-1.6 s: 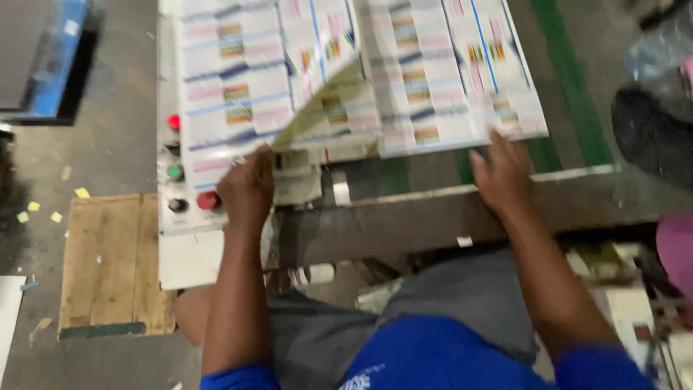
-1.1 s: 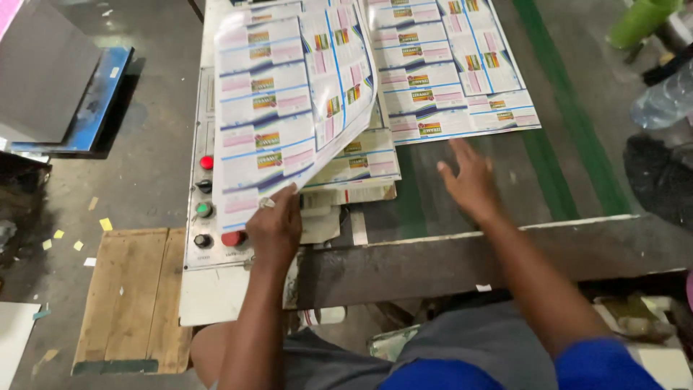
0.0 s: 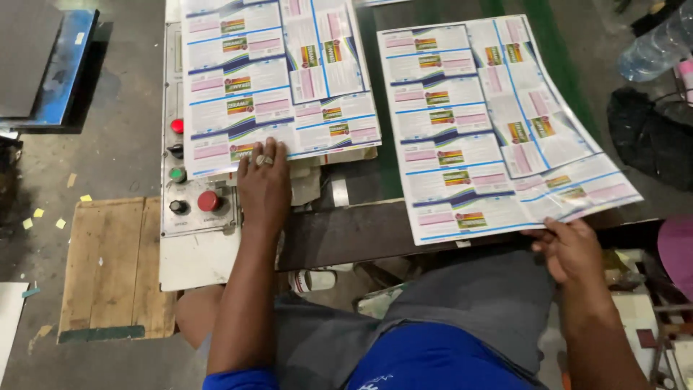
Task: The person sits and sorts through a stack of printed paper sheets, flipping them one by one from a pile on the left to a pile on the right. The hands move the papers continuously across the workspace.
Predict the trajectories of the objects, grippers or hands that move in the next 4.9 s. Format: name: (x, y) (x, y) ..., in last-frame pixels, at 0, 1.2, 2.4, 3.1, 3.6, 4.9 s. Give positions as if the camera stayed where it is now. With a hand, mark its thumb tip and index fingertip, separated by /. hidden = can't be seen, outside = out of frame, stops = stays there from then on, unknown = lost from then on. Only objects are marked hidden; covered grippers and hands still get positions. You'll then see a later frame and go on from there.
printed label sheet: (493, 130) outside hidden hidden hidden hidden
printed label sheet: (279, 70) (301, 84) (464, 89) (457, 11) (457, 11) hidden
printed label sheet: hidden (197, 115) (280, 76) (317, 90) (438, 117) (449, 36)
printed label sheet: hidden hidden (350, 122) (350, 122) (350, 122) (308, 95)
left hand: (279, 165)/(278, 143) (333, 188)/(338, 167) (276, 161)/(274, 156) (354, 196)/(358, 175) (300, 166)/(285, 135) (341, 201)/(348, 176)
right hand: (550, 219)/(546, 207) (400, 170)/(393, 153) (515, 157)/(512, 151) (415, 189)/(409, 173) (524, 192)/(521, 183) (442, 188)/(433, 173)

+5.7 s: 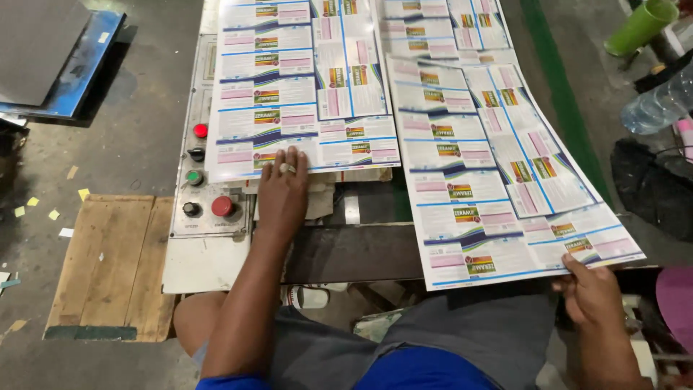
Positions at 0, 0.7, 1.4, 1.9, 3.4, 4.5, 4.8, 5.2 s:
printed label sheet: (498, 168) (473, 128) (489, 74) (489, 74) hidden hidden hidden hidden
printed label sheet: (303, 81) (300, 94) (346, 132) (354, 115) (464, 74) (464, 74) hidden hidden
printed label sheet: hidden (233, 122) (233, 122) (233, 122) (312, 103) (501, 179) (492, 161) (470, 112)
printed label sheet: hidden hidden hidden hidden (214, 131) (296, 98) (296, 104) (300, 104)
left hand: (303, 181)/(297, 153) (290, 171)/(289, 162) (376, 231)/(376, 214) (357, 220)/(350, 205) (329, 198)/(335, 180) (273, 173)/(274, 158) (275, 170)/(275, 163) (280, 181)/(281, 168)
right hand: (566, 255)/(566, 247) (525, 197)/(524, 191) (424, 219)/(416, 206) (436, 185)/(428, 186) (470, 207)/(464, 195) (560, 258)/(558, 248) (529, 223)/(530, 216) (517, 214)/(516, 202)

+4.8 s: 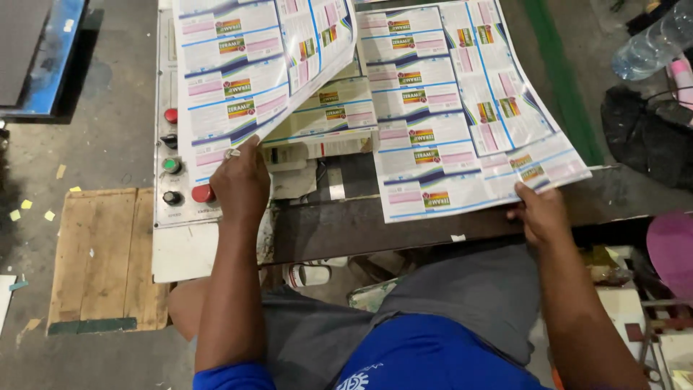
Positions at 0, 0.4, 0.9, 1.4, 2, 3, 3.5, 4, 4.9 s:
printed label sheet: (460, 108) (423, 49) (423, 49) (423, 49) hidden hidden hidden hidden hidden
printed label sheet: (265, 70) (263, 66) (306, 109) (456, 112) (469, 126) (434, 10) (434, 10) hidden hidden
printed label sheet: (336, 108) (336, 108) (336, 108) (336, 108) (259, 70) (298, 94) (426, 103) (470, 129) (423, 20)
printed label sheet: hidden hidden hidden hidden (332, 107) (332, 107) (332, 107) (262, 62) (267, 70)
left hand: (257, 147)/(256, 139) (262, 156)/(261, 143) (358, 208)/(353, 192) (297, 164)/(269, 129) (263, 145)/(260, 138) (350, 197)/(350, 181) (296, 157)/(273, 119) (260, 141)/(258, 134) (300, 169)/(302, 150)
right hand: (519, 185)/(520, 178) (507, 176)/(506, 164) (404, 182)/(398, 176) (535, 206)/(533, 196) (525, 216)/(521, 208) (404, 172)/(393, 168) (518, 188)/(514, 180) (544, 224)/(538, 215) (446, 182)/(442, 169)

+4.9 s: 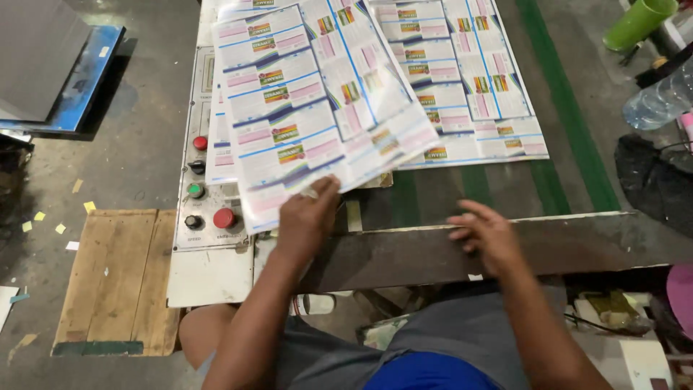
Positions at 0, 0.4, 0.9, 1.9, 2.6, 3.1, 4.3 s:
printed label sheet: (314, 103) (361, 118) (500, 159) (462, 91) (462, 91) hidden hidden
printed label sheet: (219, 135) (219, 135) (219, 135) (303, 98) (451, 153) (491, 173) (476, 77)
printed label sheet: hidden hidden hidden (218, 128) (218, 128) (303, 100) (358, 134)
left hand: (330, 195)/(334, 178) (375, 229)/(366, 203) (308, 184)/(300, 155) (317, 183)/(318, 169) (310, 176)/(304, 150) (289, 167)/(283, 165) (350, 210)/(350, 190)
right hand: (467, 217)/(462, 204) (434, 203)/(430, 196) (560, 252)/(559, 246) (513, 207)/(517, 194) (534, 235)/(530, 229) (562, 269)/(558, 263) (446, 208)/(439, 204)

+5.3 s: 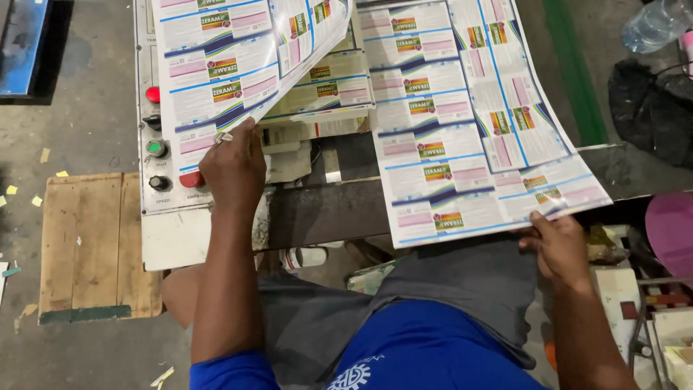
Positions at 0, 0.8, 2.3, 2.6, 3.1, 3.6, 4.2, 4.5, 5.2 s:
printed label sheet: (471, 119) (469, 54) hidden hidden hidden hidden hidden hidden hidden
printed label sheet: (254, 54) (280, 72) (472, 112) (460, 73) outside outside hidden hidden hidden
printed label sheet: (330, 92) (330, 92) (255, 57) (256, 52) (309, 78) (422, 100) (473, 123) (459, 101) outside
printed label sheet: hidden hidden (337, 96) (337, 96) (337, 96) (337, 96) (242, 50) (249, 52) (257, 45)
left hand: (256, 128)/(252, 123) (320, 161)/(321, 146) (261, 133)/(258, 125) (260, 139)/(258, 127) (363, 186)/(363, 168) (291, 147)/(263, 108) (239, 128)/(238, 119) (246, 134)/(244, 127) (287, 158)/(289, 135)
right hand: (533, 214)/(528, 209) (450, 184)/(443, 168) (528, 202)/(525, 194) (517, 150)/(513, 144) (410, 185)/(401, 170) (511, 181)/(511, 173) (542, 220)/(536, 217) (519, 189)/(516, 184) (453, 188)/(444, 176)

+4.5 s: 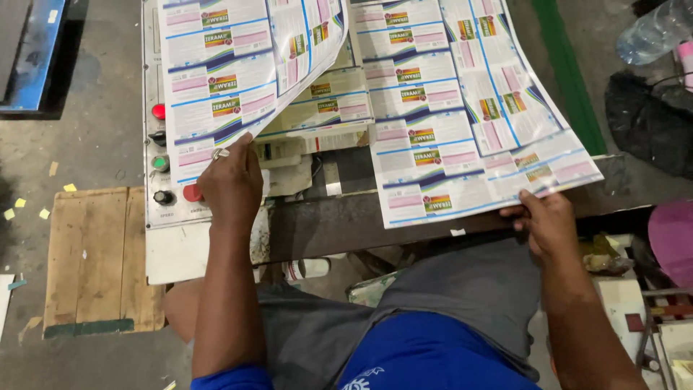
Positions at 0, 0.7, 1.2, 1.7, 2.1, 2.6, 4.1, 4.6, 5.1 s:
printed label sheet: (460, 108) outside outside outside hidden hidden hidden hidden hidden
printed label sheet: (254, 65) (263, 59) (337, 116) (480, 130) (461, 124) (447, 56) hidden hidden hidden
printed label sheet: (330, 103) (330, 103) (330, 103) (330, 103) (256, 73) (254, 60) (467, 129) (444, 61) (442, 21)
printed label sheet: hidden hidden hidden hidden (330, 107) (330, 107) (244, 63) (248, 48) (290, 80)
left hand: (251, 143)/(249, 136) (292, 167)/(294, 145) (370, 210)/(359, 182) (260, 153)/(253, 129) (260, 144)/(256, 137) (258, 151)/(258, 138) (249, 140)/(245, 131) (244, 146)/(245, 133) (335, 188)/(336, 166)
right hand: (523, 193)/(520, 188) (456, 193)/(447, 181) (455, 176)/(450, 173) (565, 223)/(559, 214) (535, 209)/(530, 201) (515, 147)/(512, 134) (525, 210)/(524, 201) (505, 158)/(501, 149) (385, 180)/(377, 165)

